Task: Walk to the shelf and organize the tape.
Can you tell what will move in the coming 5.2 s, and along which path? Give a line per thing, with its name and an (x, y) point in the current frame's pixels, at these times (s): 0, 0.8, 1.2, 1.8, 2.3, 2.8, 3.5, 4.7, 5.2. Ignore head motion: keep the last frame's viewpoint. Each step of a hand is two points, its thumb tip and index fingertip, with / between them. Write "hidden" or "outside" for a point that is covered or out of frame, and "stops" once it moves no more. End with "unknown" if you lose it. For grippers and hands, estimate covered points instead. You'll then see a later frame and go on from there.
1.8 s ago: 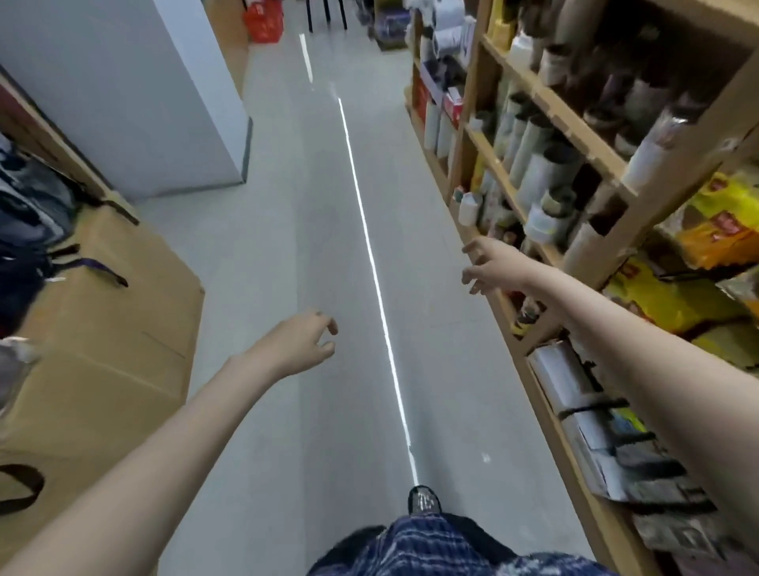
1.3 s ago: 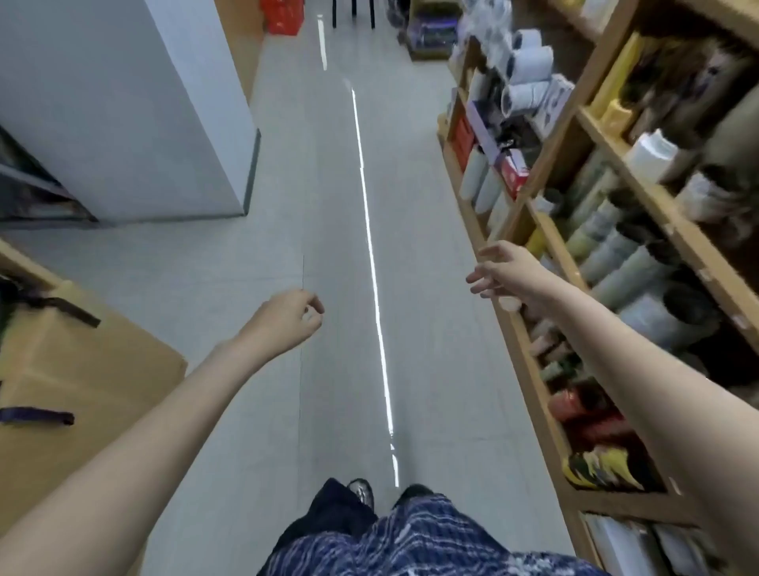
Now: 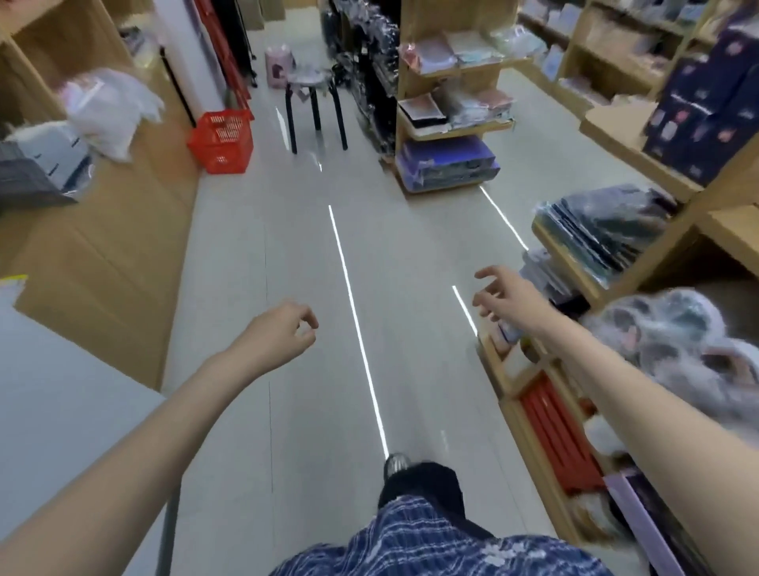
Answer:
left hand: (309, 326)/(315, 322) (291, 46)/(295, 51) outside/(285, 8) outside outside outside outside outside outside
right hand: (473, 297)/(471, 279) (369, 46)/(372, 49) (337, 2)/(339, 6) outside outside outside outside outside outside

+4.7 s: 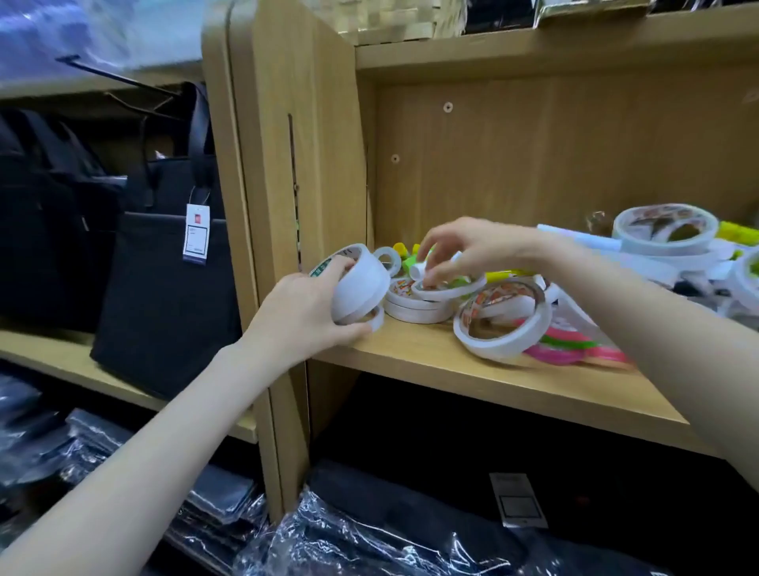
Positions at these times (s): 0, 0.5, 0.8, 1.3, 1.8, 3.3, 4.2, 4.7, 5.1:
white tape rolls with green core label: (353, 285) (363, 281) (362, 282) (356, 278) (360, 281) (367, 279) stops
green and yellow glue sticks: (441, 281) (441, 281) (441, 281) (408, 227) (382, 243) (432, 203) (490, 213) (529, 157) outside
white and yellow glue sticks: (438, 264) (438, 264) (438, 264) (438, 264) (438, 264) (438, 264) (437, 246) (433, 171) (619, 140)
left hand: (377, 315)/(362, 251) (387, 303)/(379, 243) (384, 305)/(374, 246) (382, 299)/(358, 248) (375, 297)/(364, 237) (395, 236)/(395, 212) (431, 262)/(437, 240) (438, 162)/(433, 148) (627, 132)/(627, 105)
right hand: (427, 279)/(418, 267) (404, 256)/(397, 251) (398, 257)/(402, 266) (407, 244)/(396, 233) (382, 257)/(385, 252) (431, 206)/(420, 182) (488, 216)/(479, 206) (522, 155)/(520, 146) outside

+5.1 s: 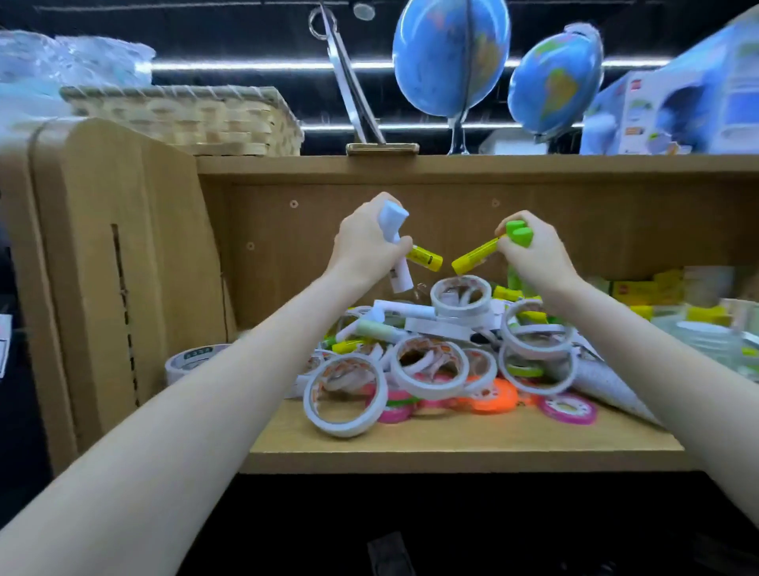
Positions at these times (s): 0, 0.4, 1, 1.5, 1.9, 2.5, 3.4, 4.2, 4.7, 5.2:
green and yellow glue sticks: (510, 243) (696, 259) (671, 283) (669, 296) (675, 306) hidden hidden hidden hidden hidden
white and yellow glue sticks: (398, 246) (559, 257) (625, 287) (609, 336) (609, 336) (609, 336) hidden hidden hidden hidden
bunch of white tape rolls: (537, 338) (537, 338) (537, 338) (537, 338) (537, 338) (537, 338) (535, 342) (453, 313) (463, 302) (437, 288)
left hand: (406, 238)/(401, 222) (558, 252)/(557, 235) (631, 288)/(619, 273) (599, 315)/(585, 295) (602, 304)/(600, 295) (559, 291)/(554, 290) (473, 387)/(457, 352) (444, 413)/(425, 377) (429, 409)/(400, 339) (386, 386)/(365, 363)
right hand: (503, 242)/(496, 236) (681, 259)/(672, 253) (663, 287)/(654, 280) (647, 292)/(663, 280) (645, 283)/(667, 279) (642, 291)/(633, 292) (568, 366)/(560, 352) (460, 326)/(457, 310) (471, 309)/(469, 306) (443, 298)/(443, 294)

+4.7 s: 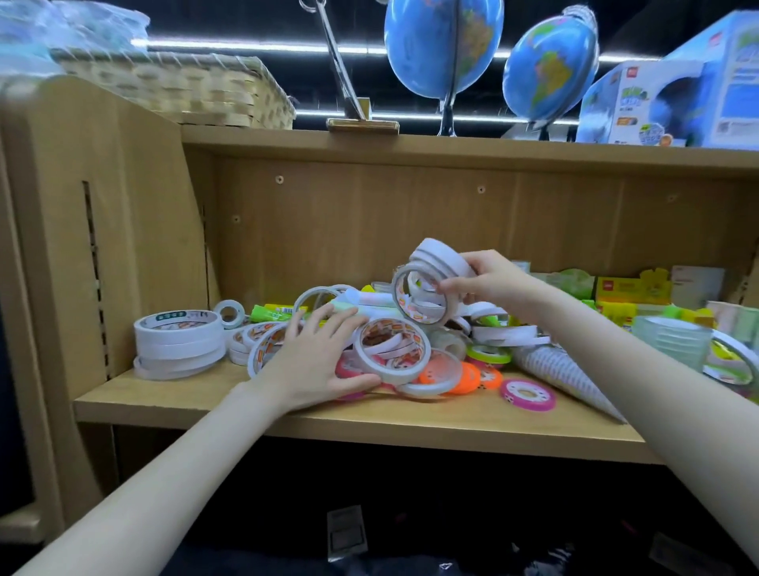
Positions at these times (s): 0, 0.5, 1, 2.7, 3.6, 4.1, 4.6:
bunch of white tape rolls: (429, 281) (400, 264) (187, 284) (198, 300) stops
white tape roll with orange core: (275, 350) (275, 350) (275, 350) (275, 350) (278, 319) (199, 277) (192, 284)
pair of white tape rolls: (400, 355) (400, 355) (400, 355) (400, 355) (413, 358) (360, 236) (236, 284)
left hand: (379, 381)/(367, 315) (340, 356)/(328, 335) (171, 355)/(123, 278) (363, 369)/(361, 328) (285, 352)/(282, 345) (201, 275)/(210, 258) (200, 305)/(180, 290)
right hand: (437, 289)/(437, 287) (407, 276)/(409, 272) (204, 301)/(199, 282) (500, 339)/(484, 342) (424, 404)/(436, 383) (370, 246)/(370, 237) (240, 301)/(238, 291)

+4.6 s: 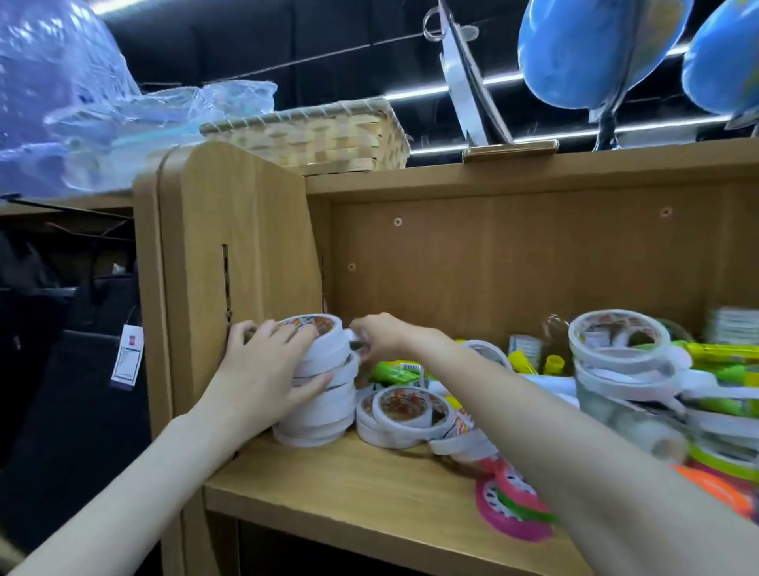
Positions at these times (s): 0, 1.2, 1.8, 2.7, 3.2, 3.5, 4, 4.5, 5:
bunch of green glue sticks: (398, 373) (398, 373) (401, 370) (427, 327) (681, 261) outside outside outside hidden
left hand: (328, 373)/(306, 353) (329, 363)/(306, 350) (330, 363)/(307, 347) (332, 363)/(317, 337) (447, 358)/(446, 321) (701, 352)/(667, 317) outside outside outside/(749, 343)
right hand: (360, 358)/(357, 347) (378, 322)/(374, 300) (392, 377)/(399, 362) (419, 340)/(427, 319) (653, 269)/(652, 261) outside outside outside outside

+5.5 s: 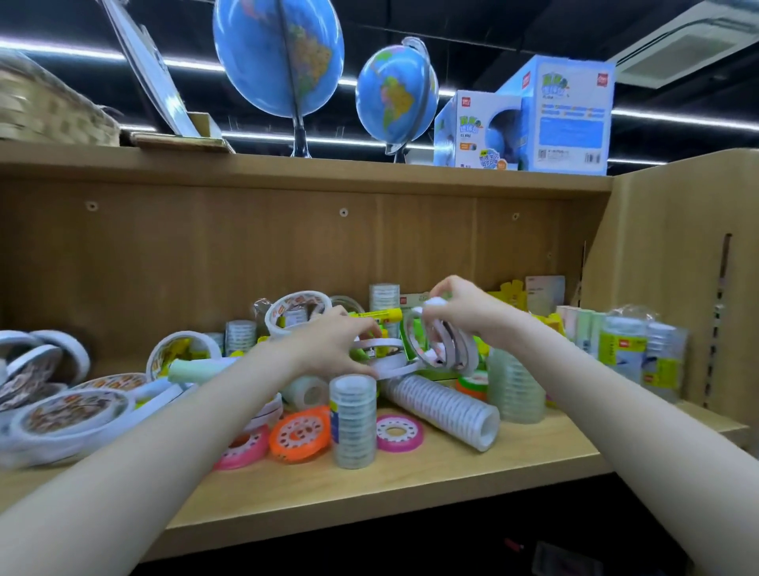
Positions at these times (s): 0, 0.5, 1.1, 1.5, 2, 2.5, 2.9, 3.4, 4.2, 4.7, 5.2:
bunch of thin white tape rolls: (441, 340) (442, 302) (573, 322) (557, 310) (385, 303) (375, 312) (373, 279) (153, 254) (63, 363) stops
three white tape rolls: (298, 316) (298, 316) (298, 316) (298, 316) (297, 322) (296, 297) (282, 276) (6, 235) outside outside outside
thin white tape roll: (183, 356) (183, 356) (183, 356) (183, 356) (183, 356) (183, 356) (183, 356) (183, 356) (181, 357) (180, 358) (93, 307)
left hand: (380, 373)/(379, 336) (371, 359)/(374, 337) (504, 358)/(519, 319) (498, 358)/(514, 319) (307, 365)/(299, 341) (287, 318)/(288, 308) (278, 301)/(279, 290) (5, 276)/(10, 265) outside/(0, 279) (86, 378)/(91, 368) (46, 435)/(66, 403)
right hand: (419, 313)/(430, 300) (430, 284)/(425, 282) (555, 332)/(547, 325) (557, 303)/(540, 277) (384, 308)/(366, 296) (371, 336)/(346, 316) (373, 269)/(367, 246) (154, 243)/(139, 219) (103, 346)/(111, 338) (193, 344)/(192, 334) (115, 308)/(112, 289)

